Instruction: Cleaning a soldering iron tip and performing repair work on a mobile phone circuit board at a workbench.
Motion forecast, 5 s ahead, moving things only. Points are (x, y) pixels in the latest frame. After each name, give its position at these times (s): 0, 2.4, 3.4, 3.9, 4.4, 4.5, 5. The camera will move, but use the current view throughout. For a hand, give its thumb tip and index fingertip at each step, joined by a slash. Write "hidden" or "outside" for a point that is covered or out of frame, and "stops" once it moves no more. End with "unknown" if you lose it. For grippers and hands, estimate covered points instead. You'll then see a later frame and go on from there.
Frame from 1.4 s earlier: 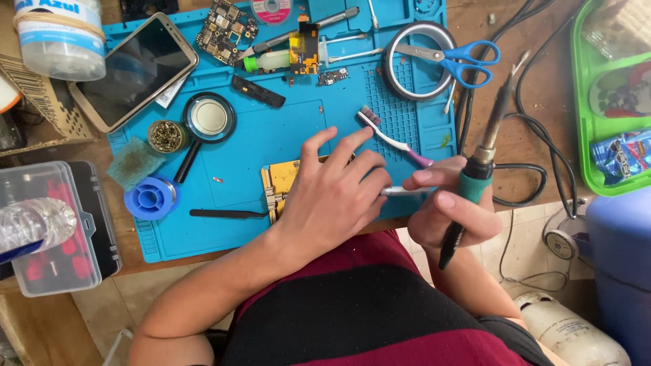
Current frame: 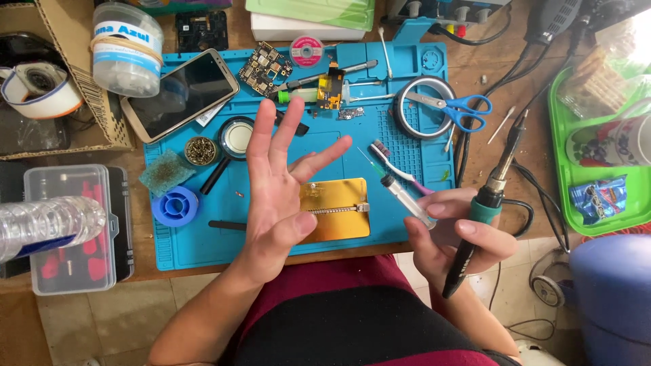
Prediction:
soldering iron with green grip: (486, 205) (458, 185) (466, 207) (460, 195) (466, 194) (463, 195) (458, 190)
syringe with green needle hub: (405, 198) (400, 175) (396, 196) (305, 168) stops
left hand: (312, 214)/(270, 108) outside (391, 214)/(392, 203) (314, 175)/(306, 157) (274, 106)/(250, 52) (273, 104)/(248, 53) (272, 104)/(243, 44)
right hand: (415, 222)/(465, 229) (400, 194)/(439, 197) (399, 224)/(447, 232) (412, 221)/(445, 212) (425, 216)/(451, 208) (423, 216)/(449, 208) (418, 213)/(445, 203)

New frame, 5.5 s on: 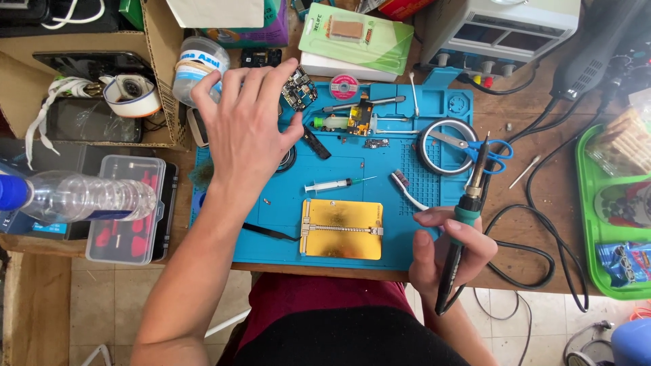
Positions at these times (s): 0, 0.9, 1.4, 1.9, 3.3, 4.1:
soldering iron with green grip: (466, 216) (396, 207) (376, 209) (372, 209) (367, 206) (386, 202)
black phone motherboard: (298, 89) (342, 220) (331, 221) (330, 221) (328, 221) (345, 213)
left hand: (297, 109)/(290, 63) (325, 235)/(334, 196) (323, 236)/(327, 196) (325, 239)/(327, 190) (323, 242)/(323, 184) (308, 219)/(304, 225)
right hand: (426, 232)/(452, 226) (351, 249)/(378, 223) (338, 248)/(363, 225) (339, 249)/(356, 220) (336, 248)/(351, 218) (347, 237)/(367, 216)

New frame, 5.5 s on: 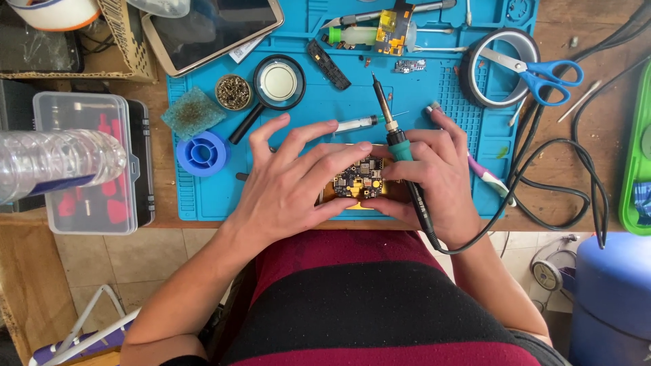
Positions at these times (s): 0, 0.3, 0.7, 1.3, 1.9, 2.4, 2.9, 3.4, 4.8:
soldering iron with green grip: (403, 155) (448, 155) (434, 167) (412, 167) (431, 168) (420, 169) (418, 168) (415, 167) (405, 167)
black phone motherboard: (358, 178) (359, 176) (360, 176) (359, 179) (352, 184) (348, 182) (349, 181) (347, 169) (317, 161)
left hand: (360, 195)/(366, 147) (360, 196)/(363, 146) (360, 195)/(364, 148) (359, 197)/(365, 149) (355, 208)/(347, 148) (349, 208)/(340, 143) (349, 205)/(340, 140) (350, 192)/(335, 130) (323, 190)/(273, 119)
right hand: (359, 207)/(384, 174) (395, 186)/(425, 179) (400, 181)/(417, 185) (383, 178)/(396, 185) (401, 179)/(413, 185) (395, 178)/(404, 191) (395, 173)/(404, 193) (391, 179)/(400, 186) (385, 174)/(390, 187)

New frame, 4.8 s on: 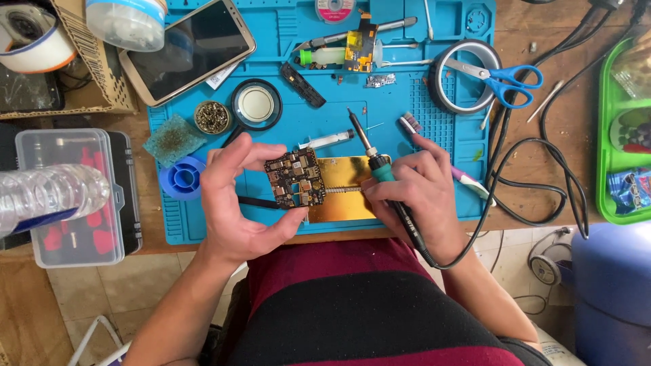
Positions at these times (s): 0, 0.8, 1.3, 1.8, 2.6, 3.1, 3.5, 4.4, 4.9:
soldering iron with green grip: (384, 177) (397, 168) (390, 178) (389, 177) (397, 198) (418, 196) (453, 202) (461, 202) (456, 188)
black phone motherboard: (295, 178) (308, 177) (309, 178) (311, 177) (306, 173) (333, 198) (379, 212) (383, 209) (386, 214)
left hand: (305, 205)/(249, 142) (315, 206)/(270, 136) (314, 206)/(272, 138) (318, 203)/(275, 139) (312, 192)/(262, 141) (331, 216)/(307, 166) (358, 231)/(368, 162) (358, 206)/(310, 105) (366, 213)/(325, 100)
right hand: (366, 185)/(371, 197) (374, 187)/(385, 182) (366, 193)/(372, 198) (367, 187)/(373, 190) (375, 205)/(373, 208) (376, 218)/(393, 216) (389, 247)/(441, 232) (391, 254)/(451, 235) (390, 253)/(453, 221)

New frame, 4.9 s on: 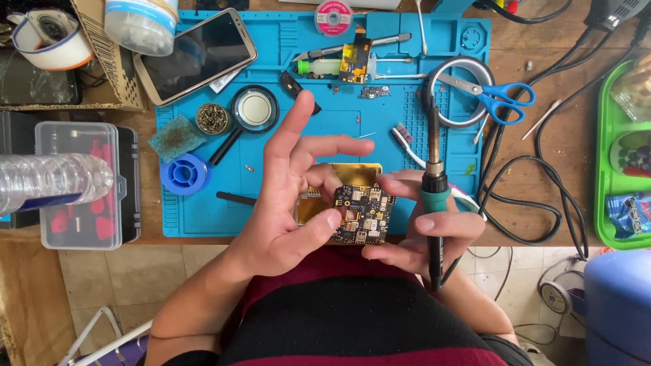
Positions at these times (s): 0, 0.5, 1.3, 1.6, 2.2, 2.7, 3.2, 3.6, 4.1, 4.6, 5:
soldering iron with green grip: (434, 195) (454, 191) (464, 193) (469, 194) (460, 203) (463, 199) (442, 200) stops
black phone motherboard: (361, 215) (377, 200) (385, 197) (384, 206) (362, 210) (362, 218) (362, 224) stops
left hand: (339, 211)/(306, 103) (297, 214)/(309, 96) (301, 201)/(309, 97) (365, 243)/(376, 162) (327, 209)/(389, 175) (325, 214)/(397, 190) (327, 215)/(394, 202) (328, 209)/(394, 195) (327, 212)/(392, 196) stops
right hand: (369, 255)/(427, 226) (379, 237)/(443, 219) (384, 236)/(451, 219) (382, 248)/(456, 223) (381, 241)/(445, 231) (375, 249)/(446, 227) (371, 253)/(437, 227) (369, 252)/(432, 227) (377, 252)/(432, 229) stops

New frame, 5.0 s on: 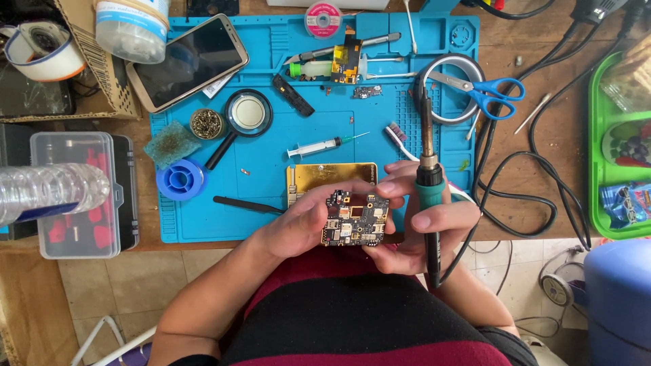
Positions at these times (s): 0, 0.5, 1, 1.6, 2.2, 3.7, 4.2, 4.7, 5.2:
soldering iron with green grip: (429, 190) (428, 188) (431, 190) (429, 188) (423, 190) (471, 176) (445, 168) (444, 170) (406, 194)
black phone motherboard: (355, 220) (353, 218) (355, 218) (354, 219) (350, 221) (340, 225) (345, 250) (337, 255) (340, 200)
left hand: (320, 212)/(383, 196) (319, 208)/(383, 194) (320, 194)/(385, 193) (323, 197)/(377, 191) (316, 203)/(378, 191) (305, 223)/(380, 197) (311, 270)/(384, 220) (296, 267)/(373, 227) (301, 204)/(361, 154)
right hand: (370, 245)/(424, 221) (368, 244)/(421, 221) (368, 246)/(423, 223) (370, 251)/(422, 219) (370, 248)/(416, 221) (400, 210)/(449, 205) (388, 185)/(415, 190) (399, 183)/(415, 189) (337, 237)/(383, 226)

